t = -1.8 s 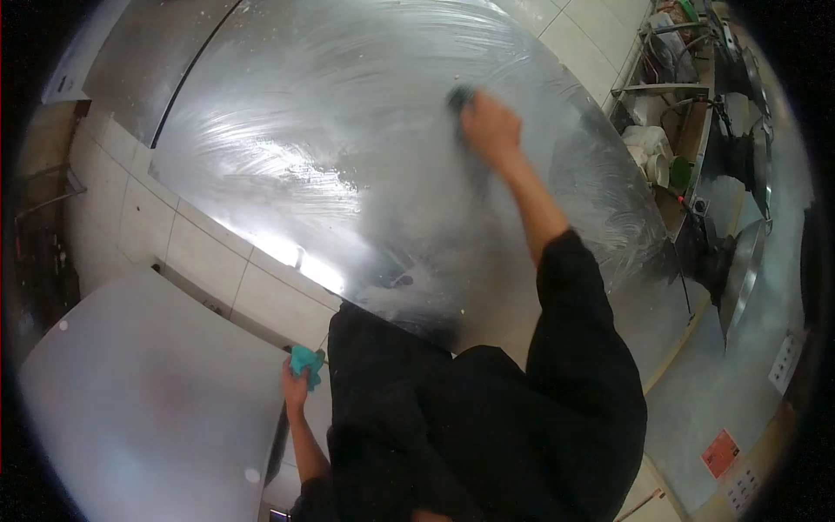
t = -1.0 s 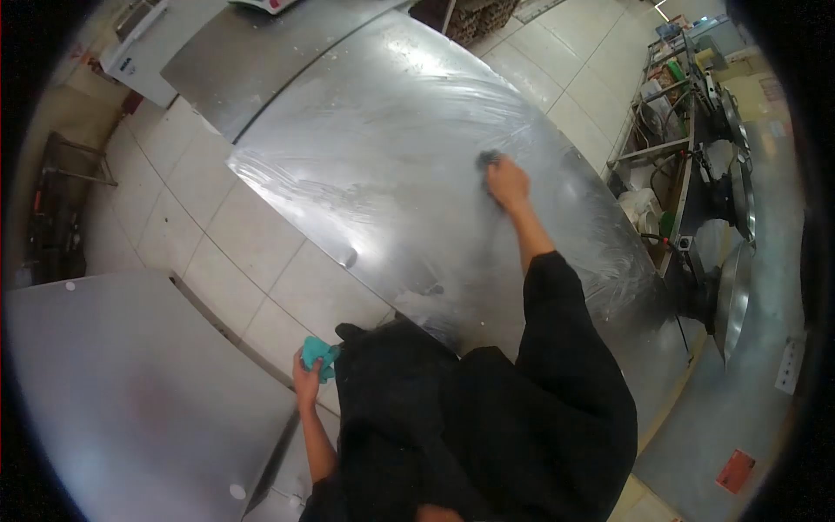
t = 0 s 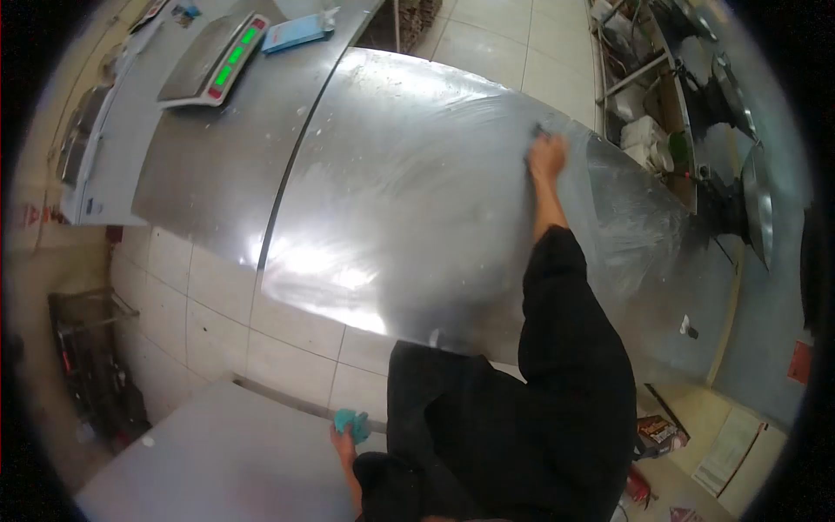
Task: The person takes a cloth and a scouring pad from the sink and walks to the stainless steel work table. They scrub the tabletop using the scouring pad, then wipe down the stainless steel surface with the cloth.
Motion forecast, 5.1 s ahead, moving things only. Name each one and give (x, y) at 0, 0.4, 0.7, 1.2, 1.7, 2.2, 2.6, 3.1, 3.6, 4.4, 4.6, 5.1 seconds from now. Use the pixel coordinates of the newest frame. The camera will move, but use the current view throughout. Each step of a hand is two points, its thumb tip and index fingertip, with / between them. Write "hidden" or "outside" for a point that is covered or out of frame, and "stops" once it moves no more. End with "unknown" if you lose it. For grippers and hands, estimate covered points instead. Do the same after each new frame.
steel wool scouring pad: (539, 133) (552, 116) (432, 79) (509, 86) (420, 62) (405, 68) (358, 92) (369, 84) (369, 57) (361, 46) (330, 68) (311, 81)
teal cloth: (351, 424) (313, 379) (307, 368) (308, 371) (301, 367) (310, 373) (307, 365) (313, 377) (315, 384) stops
left hand: (349, 426)/(338, 420) (311, 383)/(302, 375) (306, 370)/(298, 361) (307, 373)/(299, 367) (300, 374)/(290, 366) (308, 374)/(298, 371) (307, 369)/(298, 362) (311, 379)/(303, 372) (311, 388)/(302, 382) (308, 390)/(298, 384) (314, 395)/(305, 388) (312, 396)/(302, 392)
right hand: (542, 136)/(548, 139) (551, 111)/(555, 116) (432, 86)/(436, 86) (511, 82)/(521, 86) (408, 72)/(411, 76) (408, 69)/(413, 65) (366, 88)/(371, 87) (373, 81)/(377, 75) (368, 59)/(369, 54) (357, 51)/(363, 47) (336, 66)/(337, 61) (315, 80)/(317, 74)

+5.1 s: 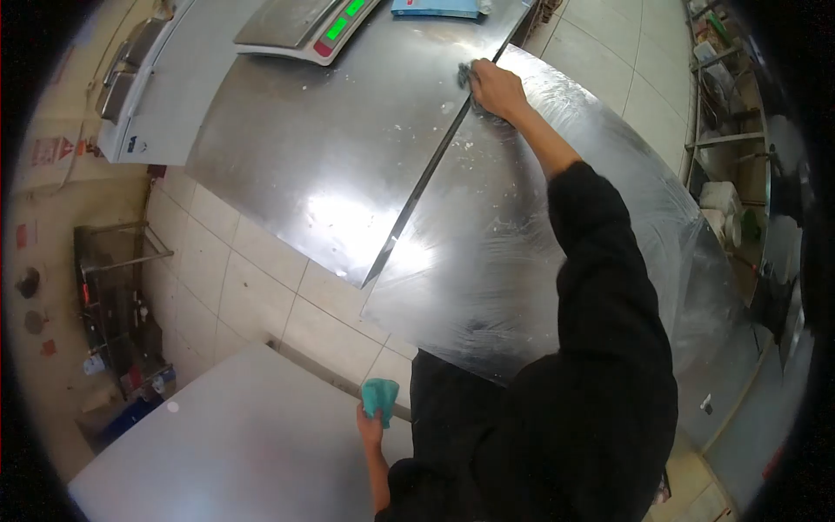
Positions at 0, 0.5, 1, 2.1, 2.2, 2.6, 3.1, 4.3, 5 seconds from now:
steel wool scouring pad: (466, 74) (519, 54) (510, 47) (452, 215) (497, 182) (452, 219) (456, 157) (406, 188) (409, 215)
teal cloth: (380, 398) (395, 425) (383, 406) (365, 376) (355, 385) (358, 417) (364, 412) (353, 398) (359, 406)
left hand: (380, 407)/(368, 399) (393, 433)/(383, 427) (379, 417)/(367, 409) (360, 386)/(351, 374) (353, 394)/(344, 382) (355, 419)/(345, 411) (362, 417)/(354, 410) (352, 403)/(344, 396) (353, 408)/(344, 400)
right hand: (473, 75)/(475, 67) (510, 58)/(514, 51) (505, 46)/(511, 42) (469, 255)/(461, 241) (504, 217)/(504, 207) (449, 258)/(452, 252) (451, 171)/(455, 166) (387, 204)/(392, 194) (389, 253)/(391, 244)

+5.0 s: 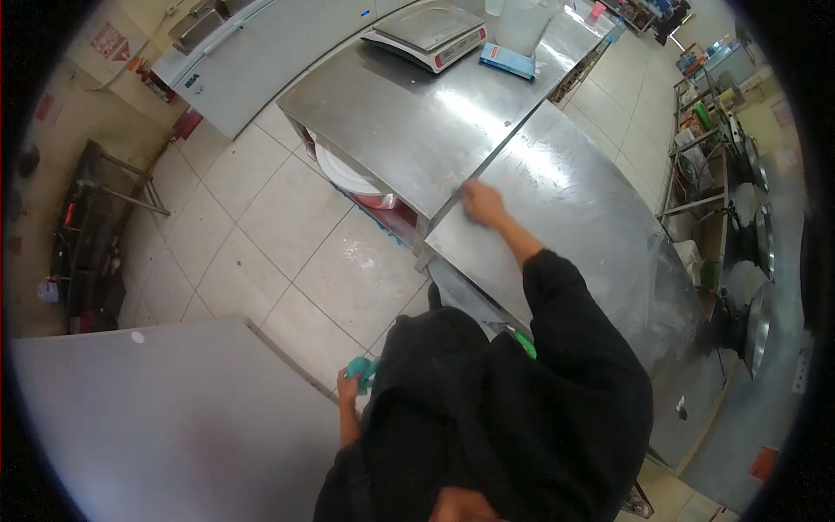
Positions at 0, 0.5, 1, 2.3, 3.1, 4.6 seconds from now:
steel wool scouring pad: (462, 192) (438, 238) (459, 245) (404, 113) stops
teal cloth: (363, 373) (359, 388) (350, 383) (403, 311) (573, 345) (561, 243)
left hand: (358, 374)/(348, 366) (360, 390)/(352, 383) (348, 383)/(340, 378) (405, 320)/(396, 288) (545, 310)/(537, 290) (585, 277)/(576, 242)
right hand: (466, 192)/(467, 188) (438, 244)/(440, 240) (460, 250)/(463, 248) (414, 293)/(404, 285) (606, 370)/(611, 354) (568, 400)/(567, 398)

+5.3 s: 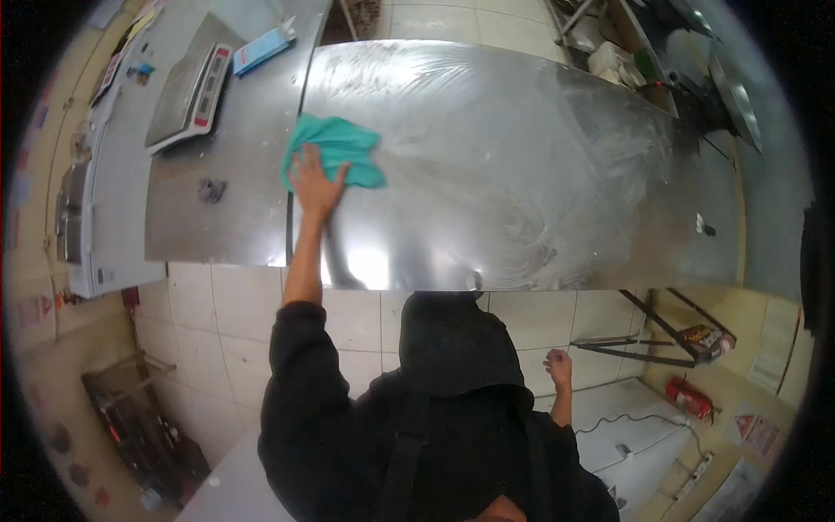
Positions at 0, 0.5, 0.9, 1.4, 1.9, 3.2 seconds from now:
teal cloth: (334, 150) (439, 126) (489, 198) (333, 134) (345, 158) (532, 372)
left hand: (348, 165)/(312, 144) (490, 154)/(462, 122) (482, 231)/(478, 188) (372, 156)/(339, 138) (372, 152)/(327, 141) (539, 354)/(549, 359)
right hand: (550, 353)/(549, 351) (526, 377)/(526, 376) (532, 350)/(530, 348) (527, 361)/(525, 362) (529, 359)/(528, 356) (560, 370)/(547, 356)

